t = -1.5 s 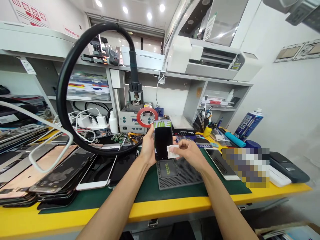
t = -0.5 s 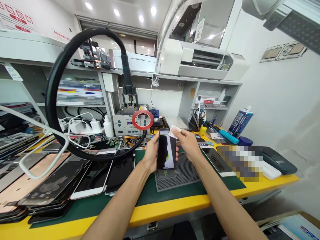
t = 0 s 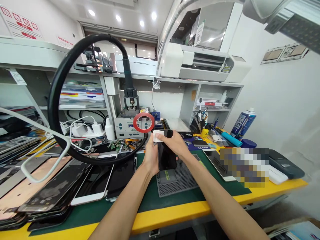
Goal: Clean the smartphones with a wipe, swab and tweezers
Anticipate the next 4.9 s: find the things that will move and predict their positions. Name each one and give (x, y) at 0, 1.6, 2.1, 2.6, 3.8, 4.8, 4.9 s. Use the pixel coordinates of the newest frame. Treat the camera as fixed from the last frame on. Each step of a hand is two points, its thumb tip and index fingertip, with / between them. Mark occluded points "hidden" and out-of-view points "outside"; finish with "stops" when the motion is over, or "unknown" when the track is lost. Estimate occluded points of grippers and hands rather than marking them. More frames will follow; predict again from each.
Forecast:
blue smartphone with black screen: (166, 152) hidden (162, 155) (160, 147) (163, 149) (164, 154) (164, 153)
white cleaning wipe: (158, 136) (166, 149) (161, 137) (159, 161) (161, 159) (193, 128) (200, 128)
right hand: (157, 135)/(162, 135) (164, 146)/(163, 130) (160, 135)/(161, 134) (158, 158)/(167, 168) (160, 154)/(167, 168) (195, 121)/(198, 128) (200, 122)/(204, 126)

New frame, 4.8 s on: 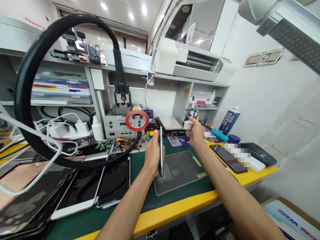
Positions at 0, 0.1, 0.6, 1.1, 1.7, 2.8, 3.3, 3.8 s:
white cleaning wipe: (187, 125) (194, 125) (169, 147) stops
right hand: (189, 118)/(192, 125) (193, 119)/(197, 123) (170, 146)/(176, 150) (171, 137)/(171, 143) (182, 139)/(181, 142) (204, 111)/(204, 112) (200, 104)/(200, 105) (193, 102)/(192, 106)

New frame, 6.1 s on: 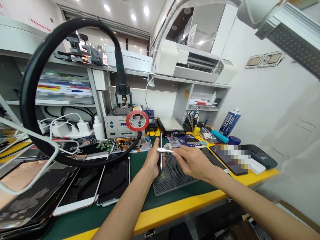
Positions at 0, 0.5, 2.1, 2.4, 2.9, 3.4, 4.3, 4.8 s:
blue smartphone with black screen: (161, 153) (159, 153) (159, 152) (157, 151) (157, 154) stops
white-tipped cleaning swab brush: (171, 152) (171, 171) (169, 151) (168, 131) (166, 136) (165, 138) (158, 159) (164, 146)
left hand: (158, 137)/(163, 150) (156, 136)/(161, 149) (158, 134)/(162, 148) (157, 134)/(164, 146) (158, 137)/(166, 147) (158, 138)/(162, 151) (158, 141)/(168, 144) (160, 142)/(166, 148)
right hand: (178, 158)/(173, 157) (177, 175)/(171, 173) (171, 153)/(169, 155) (169, 131)/(168, 135) (168, 137)/(168, 142) (167, 141)/(167, 145) (165, 163)/(155, 157) (167, 147)/(159, 145)

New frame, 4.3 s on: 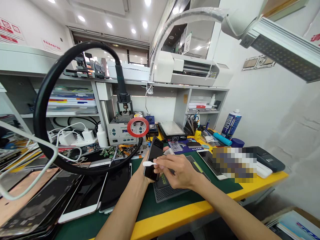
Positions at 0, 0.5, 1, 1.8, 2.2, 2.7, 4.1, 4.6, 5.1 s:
blue smartphone with black screen: (154, 159) (155, 160) (160, 157) (162, 162) (160, 159) (159, 159) (160, 160) (157, 157) (155, 155)
white-tipped cleaning swab brush: (157, 165) (163, 151) (171, 138) (176, 153) (169, 163) (165, 180) (166, 151) (175, 141) (177, 149)
left hand: (157, 146)/(167, 149) (159, 147)/(164, 153) (158, 140)/(161, 153) (161, 143)/(157, 156) (158, 141)/(154, 154) (157, 141)/(153, 154) (160, 139)/(161, 152) unknown
right hand: (164, 168)/(154, 162) (165, 152)/(158, 150) (175, 141)/(169, 135) (181, 153)/(174, 148) (179, 163)/(171, 157) (178, 174)/(170, 170) (177, 148)/(172, 144) (178, 143)/(178, 143) (169, 151)/(171, 152)

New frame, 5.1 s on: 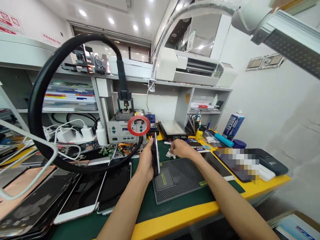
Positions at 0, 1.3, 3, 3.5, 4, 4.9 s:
white cleaning wipe: (170, 153) (159, 175) (149, 152) (148, 133) (153, 156) (157, 169)
right hand: (170, 151)/(172, 152) (162, 175)/(153, 177) (153, 151)/(164, 158) (151, 130)/(160, 138) (157, 158)/(168, 162) (157, 165)/(157, 166)

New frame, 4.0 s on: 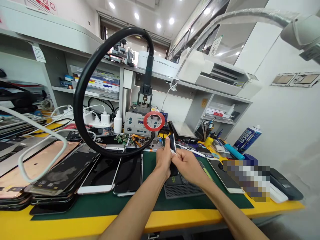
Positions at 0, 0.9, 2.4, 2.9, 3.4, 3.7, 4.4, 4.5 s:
blue smartphone with black screen: (173, 153) (168, 148) hidden (172, 153) (171, 153) (171, 156) (172, 159) (173, 159)
white cleaning wipe: (173, 153) (176, 166) (170, 132) (175, 153) (174, 171) (179, 176) (179, 198) (179, 198)
left hand: (169, 137)/(169, 152) (160, 134)/(169, 148) unknown
right hand: (173, 156)/(184, 161) (173, 162)/(173, 163) (169, 131)/(177, 140) (172, 153)/(181, 162) (171, 171)/(177, 179) (178, 178)/(186, 190) (181, 177)/(179, 171) (181, 176)/(180, 169)

